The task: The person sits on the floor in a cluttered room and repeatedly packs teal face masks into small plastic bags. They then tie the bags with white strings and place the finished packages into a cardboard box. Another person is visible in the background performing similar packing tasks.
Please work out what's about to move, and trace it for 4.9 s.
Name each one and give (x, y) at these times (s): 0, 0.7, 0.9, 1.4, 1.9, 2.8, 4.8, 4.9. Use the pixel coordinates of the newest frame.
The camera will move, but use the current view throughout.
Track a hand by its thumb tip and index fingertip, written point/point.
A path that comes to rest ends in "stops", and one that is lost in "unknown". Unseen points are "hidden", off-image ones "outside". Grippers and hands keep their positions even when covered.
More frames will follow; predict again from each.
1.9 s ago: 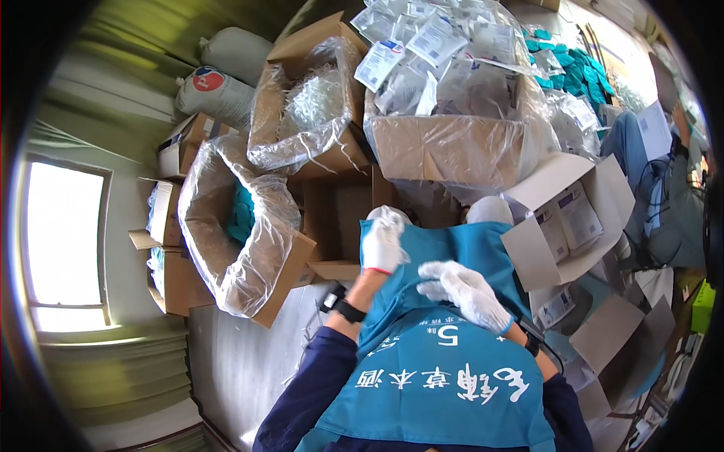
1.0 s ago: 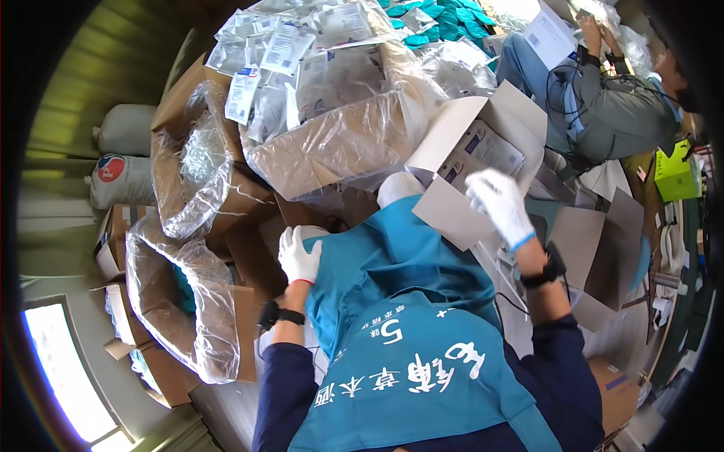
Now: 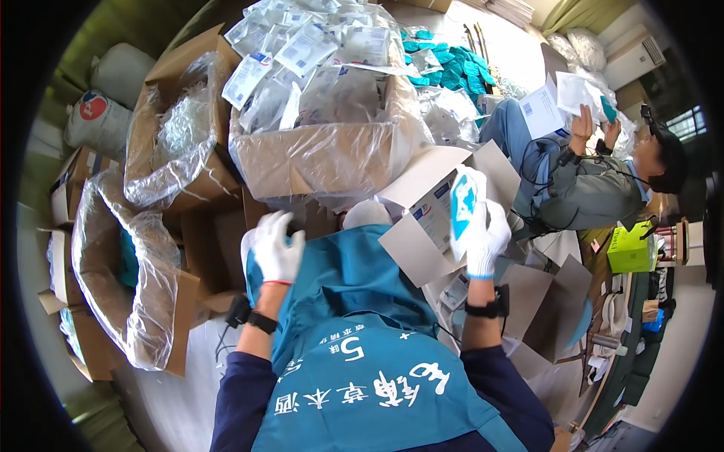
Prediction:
white printed plastic mask wrapper: (465, 209) (343, 295) (344, 296) (334, 275) (309, 264) (344, 108) hidden hidden
teal folded face mask: (462, 205) hidden hidden hidden (310, 268) (209, 258) (242, 275) (241, 275)
white elastic mask straps: hidden hidden hidden hidden hidden (223, 285) (298, 283) (300, 284)
left hand: (298, 232)/(290, 217) (342, 278)/(345, 276) (345, 280)/(340, 279) (298, 274)/(298, 275) (261, 251)/(271, 245) (183, 270)/(186, 265) (285, 260)/(286, 268) (285, 261)/(287, 268)
right hand: (483, 204)/(484, 199) (346, 271)/(347, 265) (349, 265)/(353, 265) (350, 230)/(343, 234) (336, 272)/(332, 256) (381, 133)/(392, 117) (301, 290)/(309, 301) (304, 292)/(312, 303)

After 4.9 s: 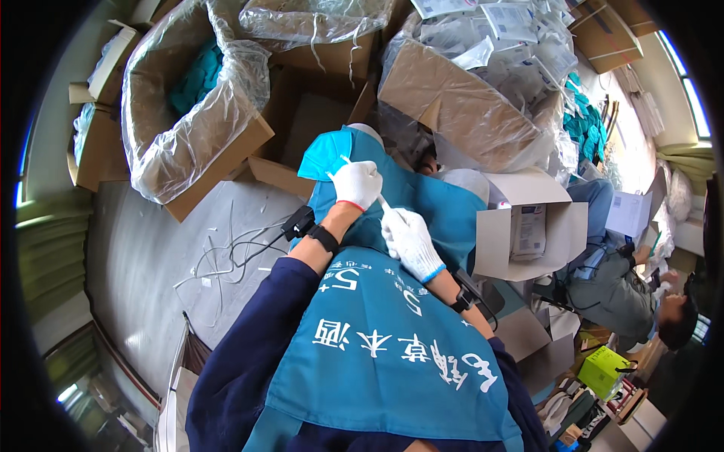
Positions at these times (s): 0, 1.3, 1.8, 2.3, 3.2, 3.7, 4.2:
teal folded face mask: (327, 157) (334, 156) (338, 155) (331, 174) (391, 238) (350, 182) (369, 212)
white elastic mask straps: (381, 201) (371, 200) (341, 156) (350, 184) (419, 209) (353, 200) (379, 205)
left hand: (376, 172)/(373, 179) (355, 163)/(355, 168) (365, 165)/(357, 176) (390, 222)/(389, 214) (398, 230)/(387, 233) (335, 168)/(335, 194) (368, 186)/(368, 172)
right hand: (387, 212)/(387, 226) (380, 220)/(379, 233) (432, 190)/(423, 181) (365, 186)/(363, 193) (467, 150)/(460, 159) (432, 185)/(446, 171) (388, 210)/(396, 196)

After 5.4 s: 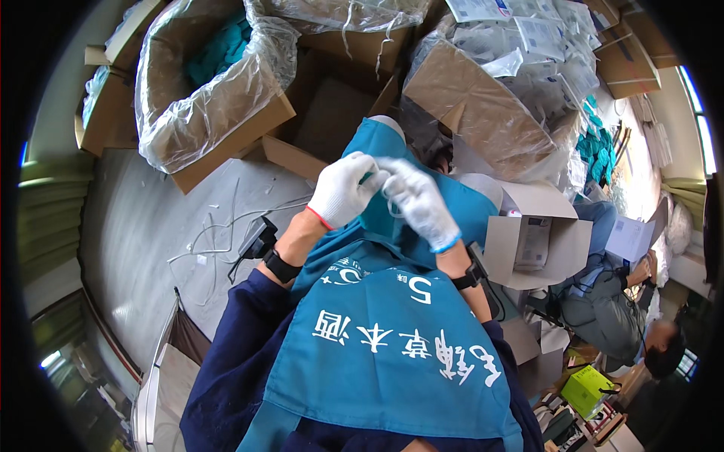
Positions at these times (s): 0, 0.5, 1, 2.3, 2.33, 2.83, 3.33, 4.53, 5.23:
teal folded face mask: (381, 209) (349, 186) (322, 148) hidden hidden hidden hidden hidden hidden
white printed plastic mask wrapper: (534, 242) (534, 242) (534, 242) (534, 242) (534, 242) (534, 242) (534, 242) (529, 243) (519, 217)
white elastic mask straps: (394, 203) (376, 224) (393, 213) (385, 169) (384, 164) (423, 147) outside hidden hidden
left hand: (385, 178)/(368, 178) (334, 152)/(327, 166) (284, 138)/(301, 150) (358, 178)/(370, 172) (352, 171)/(366, 163) (424, 177)/(421, 169) outside (347, 159)/(348, 133) (511, 231)/(524, 200)
right hand: (393, 178)/(387, 178) (362, 245)/(373, 253) (419, 187)/(414, 205) (426, 166)/(415, 172) (429, 169)/(418, 174) (458, 164)/(433, 148) (473, 220)/(455, 215) (518, 225)/(534, 228) (505, 227)/(521, 215)

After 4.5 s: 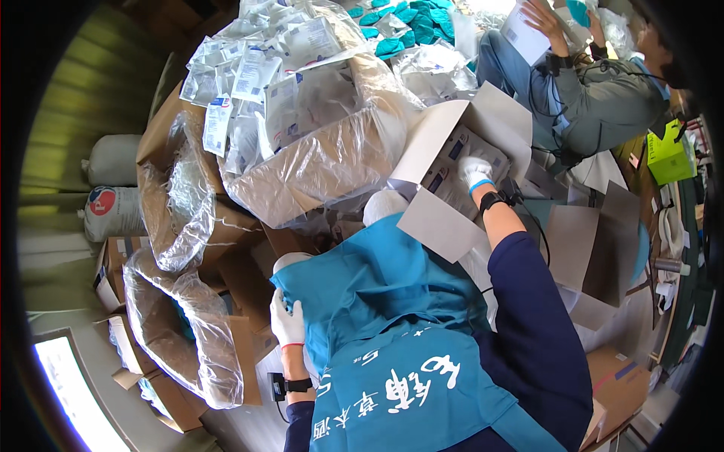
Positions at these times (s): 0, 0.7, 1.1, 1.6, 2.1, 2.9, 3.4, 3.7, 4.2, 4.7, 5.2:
white printed plastic mask wrapper: (482, 164) (377, 242) (363, 313) (337, 300) (313, 285) (325, 277) (331, 235) (321, 109) (324, 115) (298, 151) (323, 130)
teal folded face mask: hidden (373, 239) (353, 253) (331, 269) (312, 283) (318, 281) (265, 293) (259, 305) (265, 298) (274, 282) (290, 274)
white elastic mask straps: hidden hidden hidden hidden hidden hidden hidden (270, 311) (275, 314) (303, 300) (317, 292)
left hand: (296, 303)/(280, 289) (390, 253)/(370, 220) (363, 283)/(362, 276) (335, 279)/(335, 277) (256, 291)/(259, 284) (312, 288)/(302, 274) (247, 299)/(241, 297) (259, 315)/(250, 313) (250, 311)/(250, 306) (249, 299)/(256, 293) (279, 284)/(281, 277)
right hand: (458, 166)/(472, 147) (384, 255)/(381, 233) (353, 277)/(349, 264) (323, 253)/(336, 250) (362, 257)/(359, 267) (360, 268)/(359, 267) (366, 214)/(353, 208) (346, 74)/(339, 71) (330, 101)/(322, 79) (297, 168)/(286, 143) (314, 302)/(307, 289)

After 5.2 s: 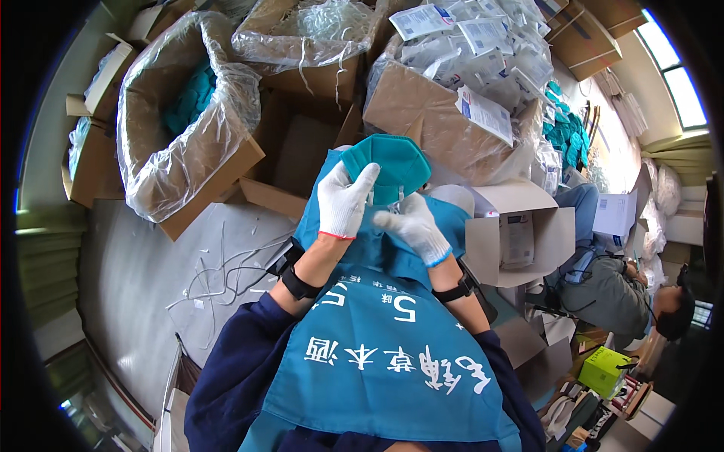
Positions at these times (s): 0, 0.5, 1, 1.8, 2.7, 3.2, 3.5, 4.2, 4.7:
teal folded face mask: (386, 167) (303, 139) (334, 170) (328, 167) (329, 165) (328, 165) (329, 166) (321, 169) (336, 165)
white elastic mask straps: (389, 202) (350, 202) (348, 206) (344, 198) (355, 193) (356, 192) (359, 188) (362, 210) hidden
left hand: (375, 164)/(376, 161) (284, 137)/(288, 141) (333, 175)/(322, 151) (342, 169)/(339, 174) (357, 164)/(350, 180) (361, 175)/(351, 184) (359, 176)/(352, 180) (358, 178)/(351, 183) (348, 164)/(332, 174)
right hand: (376, 207)/(372, 190) (389, 244)/(385, 260) (373, 221)/(367, 232) (349, 199)/(345, 213) (356, 194)/(350, 201) (357, 190)/(360, 189) (356, 190)/(361, 185) (371, 220)/(371, 230) (337, 186)/(337, 190)

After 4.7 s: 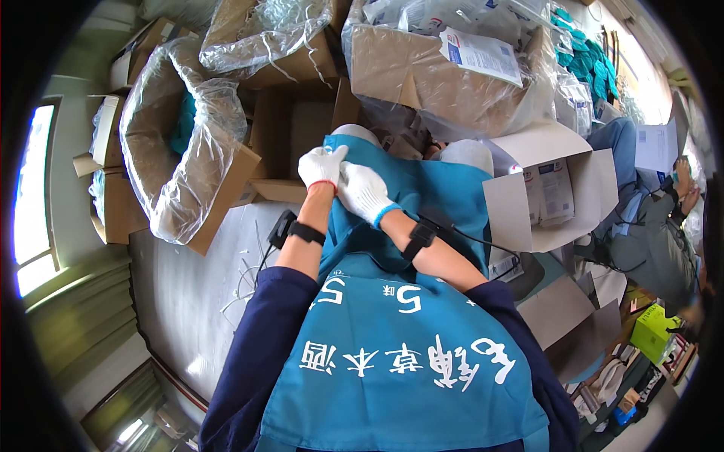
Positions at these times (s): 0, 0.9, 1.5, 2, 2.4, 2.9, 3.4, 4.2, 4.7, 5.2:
teal folded face mask: (333, 149) (328, 159) (321, 169) (348, 167) (356, 163) (376, 158) (382, 190) (427, 159) (388, 190) (400, 236)
white elastic mask straps: hidden hidden (337, 182) (376, 199) (375, 200) hidden hidden (422, 205) (405, 201) (428, 190)
left hand: (346, 145)/(334, 158) (338, 137)/(339, 150) (387, 203)/(383, 204) (359, 200)/(359, 201) (340, 167)/(348, 167) (397, 166)/(403, 162) (384, 205)/(388, 213) (388, 213)/(379, 175) (388, 183)/(378, 186) (393, 192)/(391, 198)
right hand: (335, 172)/(340, 175) (419, 182)/(409, 185) (347, 175)/(363, 176) (368, 176)/(366, 183) (386, 199)/(378, 213) (436, 126)/(420, 126) (432, 116)/(432, 109) (430, 159)/(426, 163) (420, 186)/(383, 203) (443, 162)/(431, 189)

